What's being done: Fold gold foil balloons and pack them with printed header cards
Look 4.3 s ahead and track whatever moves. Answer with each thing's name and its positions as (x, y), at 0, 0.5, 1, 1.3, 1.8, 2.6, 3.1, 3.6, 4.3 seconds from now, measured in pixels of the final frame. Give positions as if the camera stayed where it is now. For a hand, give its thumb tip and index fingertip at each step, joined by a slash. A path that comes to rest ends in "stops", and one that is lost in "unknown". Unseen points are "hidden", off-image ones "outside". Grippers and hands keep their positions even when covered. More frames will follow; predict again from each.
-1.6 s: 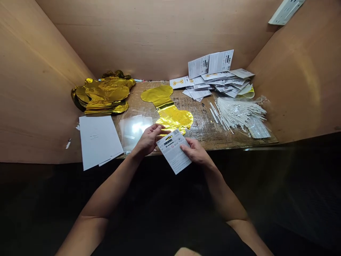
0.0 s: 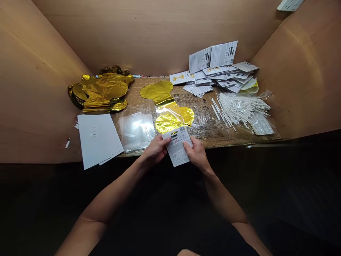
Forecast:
printed header card packet: (178, 146) (187, 145) (201, 145) (208, 144) (206, 128) (206, 130) (204, 139) (267, 60) hidden
left hand: (173, 135)/(175, 134) (182, 134)/(184, 136) (202, 149)/(199, 140) (204, 160)/(207, 151) (200, 135)/(200, 137) (198, 138)/(200, 141) (195, 143)/(198, 144) (178, 126)/(176, 123) unknown
right hand: (183, 142)/(183, 143) (192, 151)/(189, 154) (205, 152)/(203, 154) (211, 153)/(208, 160) (208, 143)/(203, 141) (222, 152)/(223, 149) (208, 147)/(211, 148) (232, 77)/(230, 88) (204, 129)/(204, 134)

